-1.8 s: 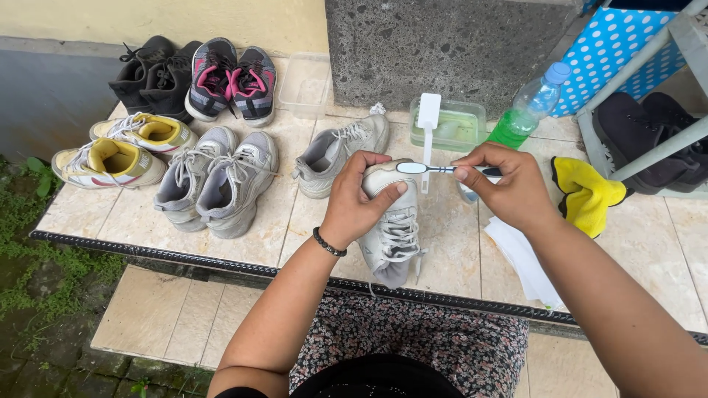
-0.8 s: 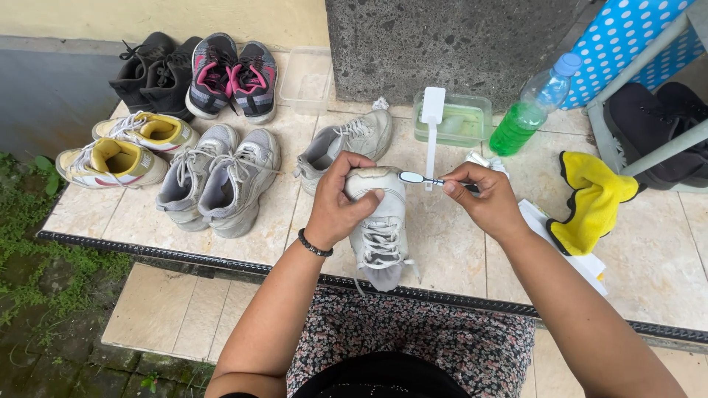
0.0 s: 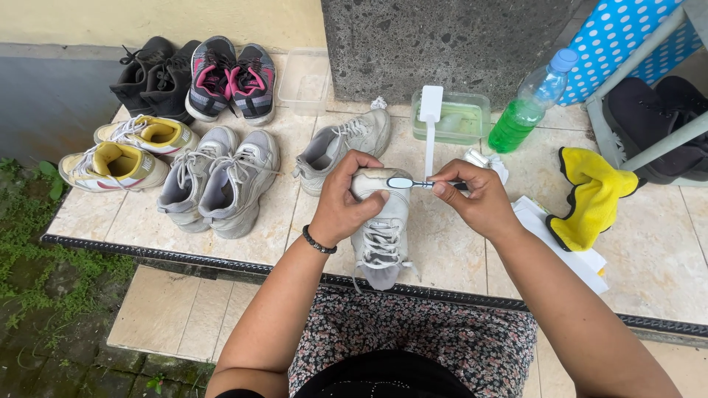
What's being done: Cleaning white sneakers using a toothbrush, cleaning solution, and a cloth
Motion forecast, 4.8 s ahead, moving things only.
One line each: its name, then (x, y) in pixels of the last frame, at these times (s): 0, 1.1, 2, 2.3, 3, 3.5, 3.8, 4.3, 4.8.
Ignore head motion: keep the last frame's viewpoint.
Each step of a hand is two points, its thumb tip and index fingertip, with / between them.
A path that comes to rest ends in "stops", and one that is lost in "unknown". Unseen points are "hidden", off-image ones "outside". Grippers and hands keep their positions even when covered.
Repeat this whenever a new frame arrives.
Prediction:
toothbrush: (430, 185) (428, 199) (427, 200) (422, 205) (420, 195) (419, 197) (421, 204) (414, 199) (411, 189)
left hand: (384, 194)/(378, 167) (374, 195)/(363, 169) (378, 190)/(363, 168) (377, 192)/(364, 170) (383, 195)/(369, 171) (385, 195)/(371, 172) (377, 189)/(364, 167) (370, 186)/(358, 165) (371, 179)/(359, 160)
right hand: (432, 185)/(433, 183) (429, 198)/(428, 200) (428, 200)/(428, 204) (424, 204)/(423, 207) (420, 195)/(421, 199) (421, 196)/(421, 201) (422, 205)/(423, 209) (414, 199)/(417, 203) (409, 188)/(411, 191)

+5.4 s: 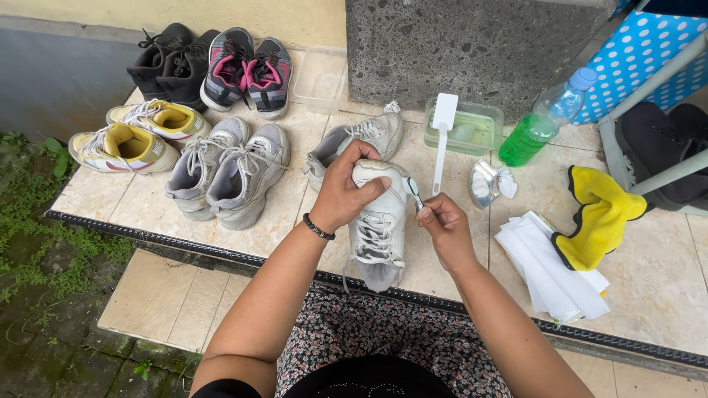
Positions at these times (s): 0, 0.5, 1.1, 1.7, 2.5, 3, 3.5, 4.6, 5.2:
white sneaker: (378, 224) (382, 220) (391, 223) (388, 217) (392, 219) (402, 220) (404, 221) (402, 223) (395, 216)
toothbrush: (421, 209) (427, 219) (426, 205) (447, 201) (459, 208) (435, 204) (466, 188) (460, 180) (466, 170)
left hand: (388, 182)/(377, 162) (386, 159)/(387, 152) (401, 158)/(404, 160) (392, 152)/(393, 154) (407, 155)/(405, 157) (428, 159)/(418, 161) (434, 165)/(422, 164) (435, 169)/(409, 168) (413, 158)/(398, 156)
right hand: (422, 207)/(423, 211) (426, 220)/(427, 222) (425, 205)/(428, 206) (447, 202)/(452, 202) (459, 211)/(463, 208) (435, 204)/(439, 201) (477, 188)/(481, 182) (468, 178)/(479, 172) (482, 169)/(485, 163)

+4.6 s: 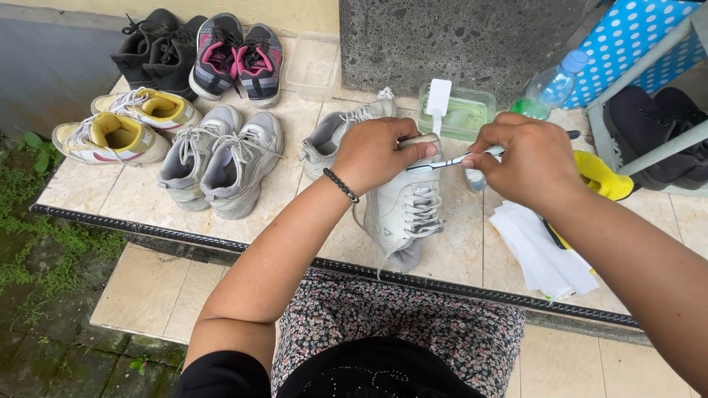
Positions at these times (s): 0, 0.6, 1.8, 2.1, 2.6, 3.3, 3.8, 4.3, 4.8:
white sneaker: (403, 205) (395, 198) (403, 202) (404, 201) (391, 194) (392, 199) (389, 196) (396, 200) (394, 200)
toothbrush: (458, 161) (464, 151) (447, 166) (442, 169) (482, 161) (428, 178) (443, 183) (435, 184) (446, 177)
left hand: (434, 149)/(408, 149) (413, 139)/(397, 138) (428, 144)/(414, 142) (432, 144)/(418, 142) (399, 134)/(384, 136) (412, 141)/(413, 127) (403, 135)/(406, 123) (422, 142)/(422, 130) (415, 141)/(416, 129)
right hand: (466, 159)/(476, 152) (479, 150)/(483, 144) (457, 165)/(460, 159) (452, 169)/(454, 163) (489, 164)/(497, 162) (431, 180)/(434, 176) (449, 185)/(448, 183) (443, 186)/(444, 182) (456, 179)/(457, 174)

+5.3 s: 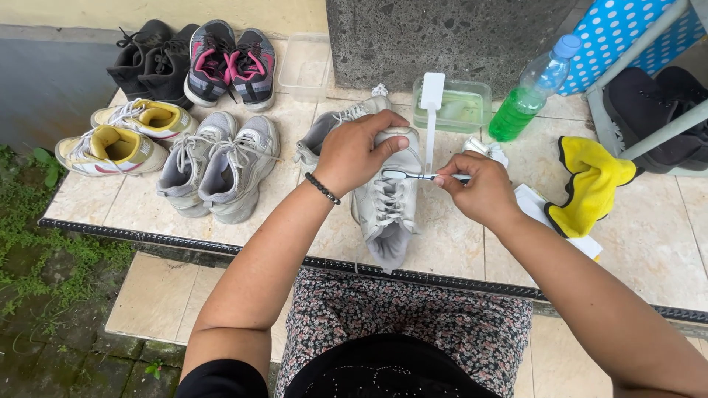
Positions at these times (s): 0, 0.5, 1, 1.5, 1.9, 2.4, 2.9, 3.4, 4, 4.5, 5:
white sneaker: (386, 198) (378, 193) (373, 196) (370, 193) (369, 193) (372, 193) (380, 195) (381, 199) (353, 194) (354, 195) (350, 187)
toothbrush: (428, 177) (436, 172) (407, 211) (409, 221) (415, 219) (431, 200) (419, 191) (417, 190) (419, 231) (391, 219) (395, 248)
left hand: (404, 141)/(404, 127) (401, 143)/(388, 117) (388, 143)/(381, 122) (377, 135)/(370, 117) (373, 136)/(366, 117) (383, 135)/(376, 117) (398, 142)/(390, 122) (400, 141)/(394, 123) (345, 133)/(342, 119) (367, 141)/(352, 124) (352, 123)/(335, 113)
right hand: (440, 178)/(441, 174) (441, 178)/(442, 175) (411, 213)/(411, 209) (412, 224)/(411, 223) (416, 220)/(416, 220) (433, 205)/(433, 205) (420, 194)/(420, 193) (418, 194)/(418, 193) (421, 234)/(421, 238) (395, 224)/(392, 223) (401, 256)/(396, 257)

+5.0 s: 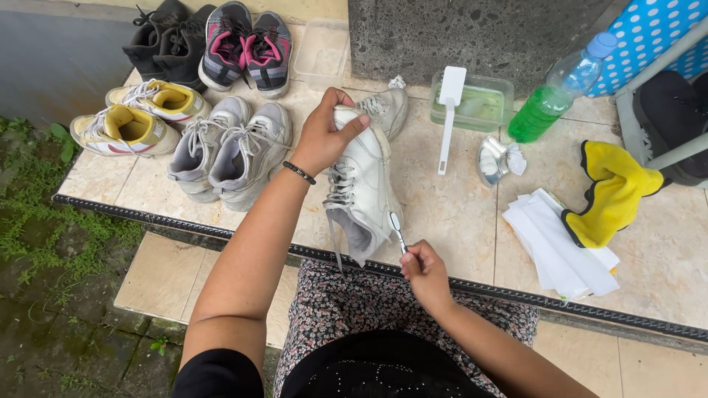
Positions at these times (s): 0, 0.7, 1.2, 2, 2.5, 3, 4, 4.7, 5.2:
white sneaker: (361, 185) (369, 187) (374, 189) (385, 187) (379, 184) (384, 187) (381, 188) (377, 187) (383, 186)
toothbrush: (404, 248) (407, 210) (404, 204) (420, 192) (496, 207) (500, 181) (433, 222) (421, 229) (424, 219)
left hand: (366, 118)/(349, 107) (388, 118)/(370, 109) (398, 124)/(382, 110) (412, 123)/(394, 107) (385, 121)/(375, 106) (395, 127)/(387, 108) (398, 126)/(384, 105) (390, 122)/(379, 105) (401, 124)/(389, 107)
right hand: (409, 256)/(404, 257) (407, 219)/(408, 223) (408, 210)/(406, 210) (423, 198)/(420, 196) (497, 200)/(497, 193) (500, 184)/(497, 173) (437, 229)/(434, 208) (425, 238)/(421, 221) (426, 225)/(424, 209)

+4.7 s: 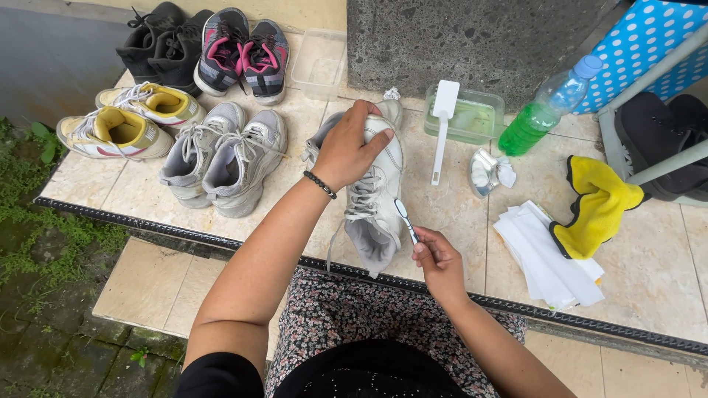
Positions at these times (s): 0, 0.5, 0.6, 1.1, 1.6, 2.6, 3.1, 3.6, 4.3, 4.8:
white sneaker: (374, 195) (380, 194) (383, 196) stops
toothbrush: (415, 238) (419, 227) (415, 204) (415, 196) (412, 204) (419, 230) (420, 210) (421, 209) (417, 242) (421, 230)
left hand: (389, 131)/(378, 114) (399, 134)/(388, 117) (407, 136)/(395, 119) (410, 133)/(401, 124) (404, 129)/(396, 119) (404, 127)/(394, 118) (407, 131)/(399, 120) (413, 134)/(404, 122) (402, 126)/(393, 117) (411, 134)/(402, 122)
right hand: (419, 246)/(416, 229) (420, 233)/(418, 217) (419, 213)/(418, 198) (419, 204)/(417, 190) (416, 211)/(412, 198) (422, 233)/(419, 223) (425, 217)/(422, 207) (426, 215)/(424, 204) (422, 246)/(418, 234) (427, 234)/(423, 223)

